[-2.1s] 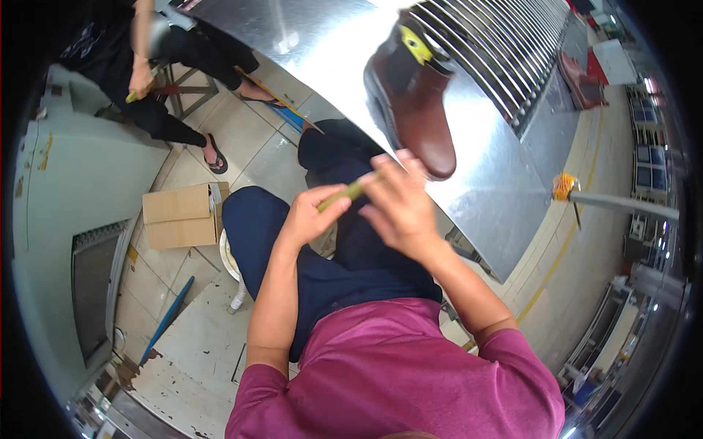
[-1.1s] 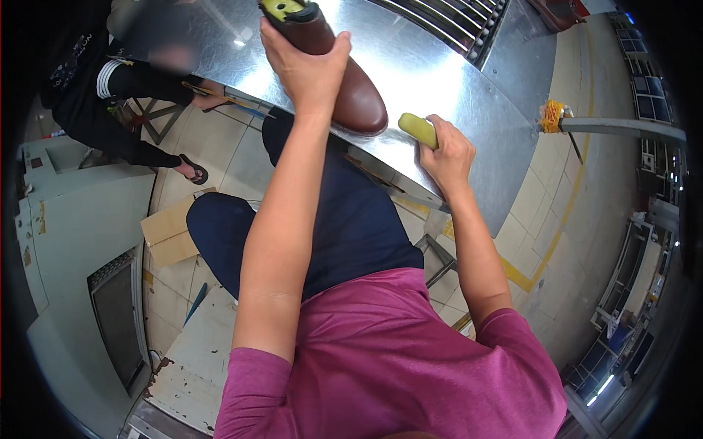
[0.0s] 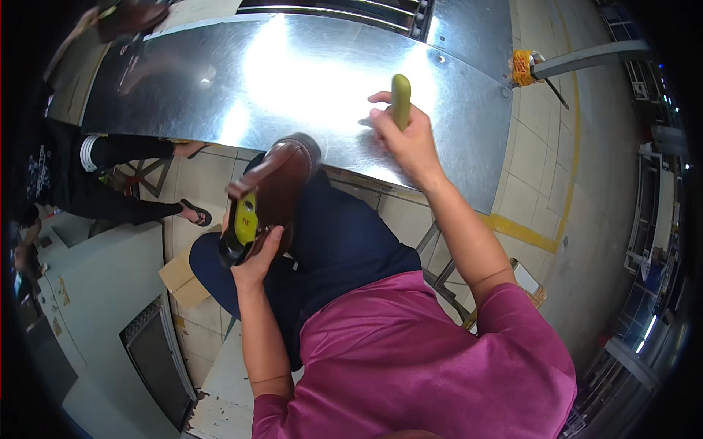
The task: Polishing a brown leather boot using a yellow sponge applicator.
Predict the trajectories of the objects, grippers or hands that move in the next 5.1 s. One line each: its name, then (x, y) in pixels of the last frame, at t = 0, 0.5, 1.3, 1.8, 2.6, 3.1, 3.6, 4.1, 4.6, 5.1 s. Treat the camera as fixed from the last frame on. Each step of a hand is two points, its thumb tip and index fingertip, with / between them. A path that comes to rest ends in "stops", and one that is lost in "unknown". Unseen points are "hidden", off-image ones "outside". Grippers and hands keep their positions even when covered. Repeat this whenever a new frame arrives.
brown leather ankle boot: (272, 198) (275, 204) (296, 199) (295, 197) (285, 145) (284, 147) (286, 151) (284, 149) (291, 142) (289, 145)
yellow-green stick applicator: (401, 104) (349, 101) (364, 101) (363, 100) (394, 110) (356, 94) (307, 63) (359, 94) (323, 61) (370, 106)
left hand: (280, 232)/(245, 204) (292, 234)/(256, 201) (299, 223)/(281, 186) (279, 215)/(288, 191) (261, 169)/(280, 134) (264, 172)/(282, 149) (262, 174)/(275, 143) (269, 176)/(278, 145) (264, 180)/(282, 138) (270, 170)/(281, 140)
right hand: (372, 114)/(370, 104) (346, 64)/(335, 78) (356, 72)/(347, 90) (354, 76)/(342, 95) (388, 77)/(366, 81) (329, 73)/(327, 84) (269, 64)/(278, 68) (328, 69)/(330, 82) (286, 44)/(294, 56) (340, 83)/(343, 92)

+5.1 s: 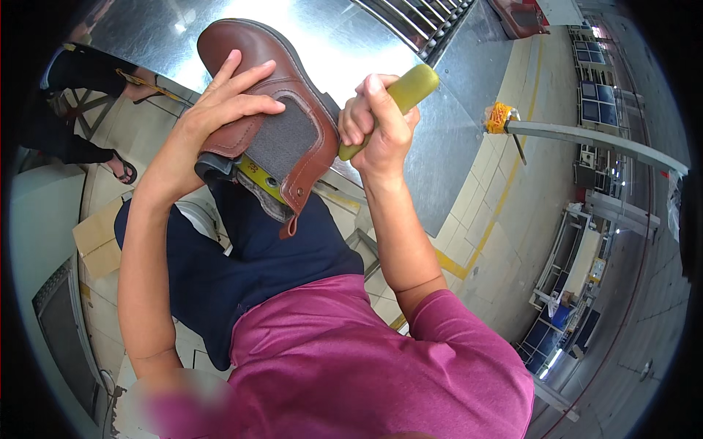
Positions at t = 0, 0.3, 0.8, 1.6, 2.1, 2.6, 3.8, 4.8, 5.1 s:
brown leather ankle boot: (272, 119) (268, 117) (267, 115) (267, 112) (269, 105) (271, 103) (264, 113) (244, 120) (244, 122)
yellow-green stick applicator: (388, 112) (382, 102) (379, 84) (340, 39) outside outside (406, 60) (335, 48) (340, 77)
left hand: (247, 141)/(276, 111) (246, 146)/(278, 114) (245, 139)/(274, 123) (232, 161)/(275, 123) (241, 163)/(287, 125) (253, 162)/(294, 126) (249, 109)/(236, 97) (209, 104)/(221, 88) (219, 102)/(221, 85)
right hand: (371, 78)/(363, 87) (365, 69)/(358, 81) (359, 55)/(352, 65) (299, 20)/(310, 32) outside outside (429, 36)/(387, 31) (316, 16)/(299, 48) (323, 41)/(306, 79)

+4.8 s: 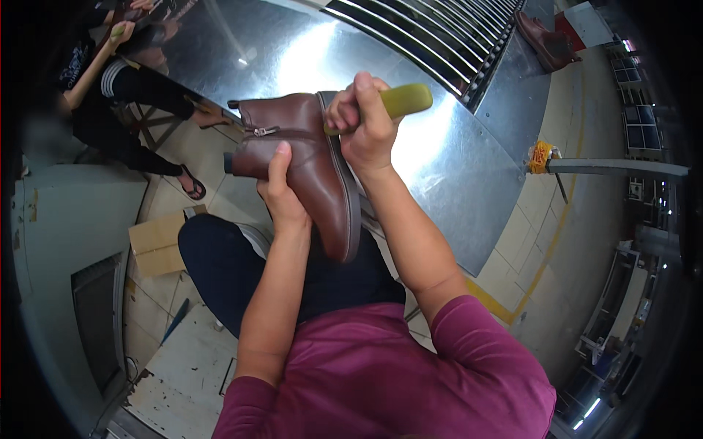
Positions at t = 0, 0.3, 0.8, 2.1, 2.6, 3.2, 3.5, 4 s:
brown leather ankle boot: (308, 165) (308, 167) (311, 167) (362, 129) (336, 148) (330, 154) (325, 157) (326, 164)
yellow-green stick applicator: (380, 109) (384, 135) (417, 242) (447, 166) (454, 174) (450, 173) (444, 155) (445, 138)
left hand: (278, 149)/(288, 135) (287, 149)/(288, 133) (294, 145)/(291, 135) (324, 40)/(343, 52) (219, 135)/(257, 97) (211, 139)/(228, 104) (210, 137)/(239, 109) (207, 149)/(259, 115)
right hand: (361, 81)/(351, 109) (368, 105)/(357, 136) (399, 227)/(385, 233) (437, 168)/(450, 153) (470, 146)/(465, 148) (460, 144)/(459, 145) (445, 124)/(443, 127) (440, 108)/(436, 111)

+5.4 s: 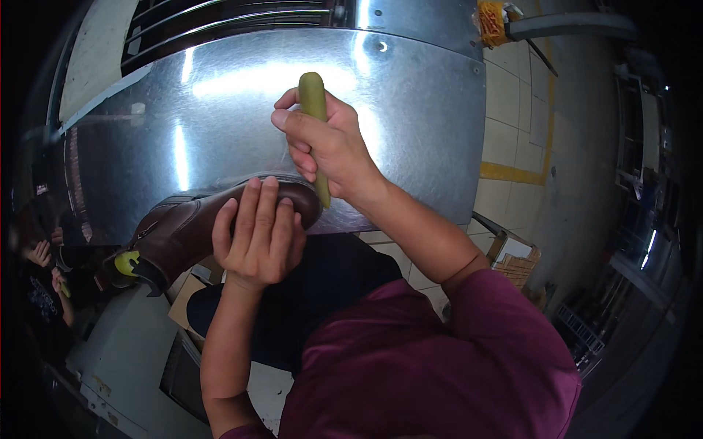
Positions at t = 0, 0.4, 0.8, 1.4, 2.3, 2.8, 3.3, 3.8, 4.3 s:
brown leather ankle boot: (209, 228) (195, 223) (220, 232) (227, 225) outside outside hidden hidden hidden
yellow-green stick applicator: (315, 137) (284, 105) (290, 116) (282, 94) (284, 98) (301, 85) (301, 105) (296, 81) (242, 103)
left hand: (290, 212)/(280, 201) (289, 205)/(279, 196) (239, 257)/(233, 260) (200, 247)/(154, 224) outside outside outside (204, 294)/(194, 289) (210, 257)/(199, 246)
right hand: (278, 115)/(280, 112) (245, 88)/(251, 85) (260, 96)/(260, 98) (261, 72)/(254, 73) (243, 78)/(263, 74) (269, 66)/(265, 53) (268, 89)/(268, 80) (276, 59)/(280, 40) (233, 116)/(228, 84)

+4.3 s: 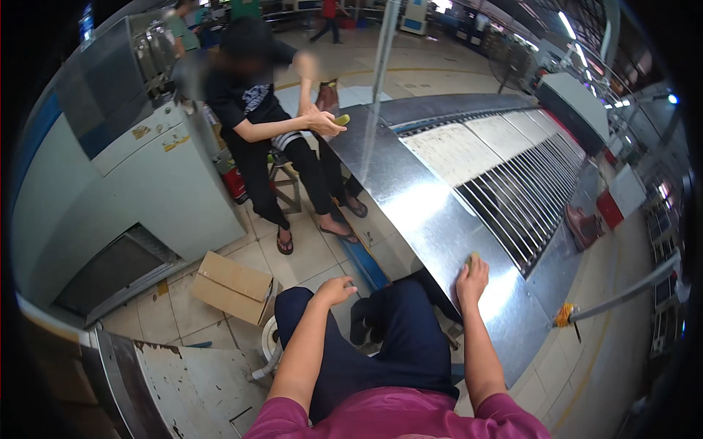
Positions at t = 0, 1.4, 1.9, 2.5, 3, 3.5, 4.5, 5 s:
yellow-green stick applicator: (472, 267) (467, 266) (463, 266) (464, 264) (465, 260) (463, 255) (460, 259) (453, 258)
left hand: (355, 292)/(351, 281) (354, 286)/(353, 278) (349, 286)/(348, 279) (347, 287)/(346, 279) (340, 286)/(339, 278) stops
right hand: (464, 267)/(477, 256) (459, 270)/(471, 255) (457, 269)/(473, 254) (462, 268)/(467, 256) (459, 260)/(468, 252) (451, 266)/(455, 259) (466, 266)/(471, 257) (448, 269)/(455, 258)

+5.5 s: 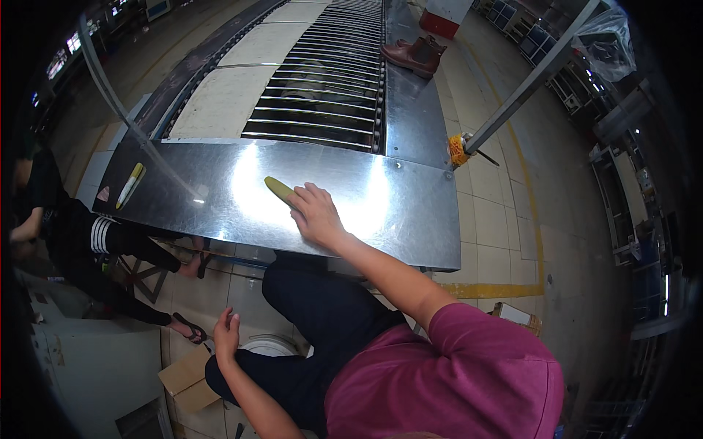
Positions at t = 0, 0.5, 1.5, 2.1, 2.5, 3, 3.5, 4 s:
yellow-green stick applicator: (288, 196) (303, 193) (286, 199) (281, 201) (290, 197) (294, 203) stops

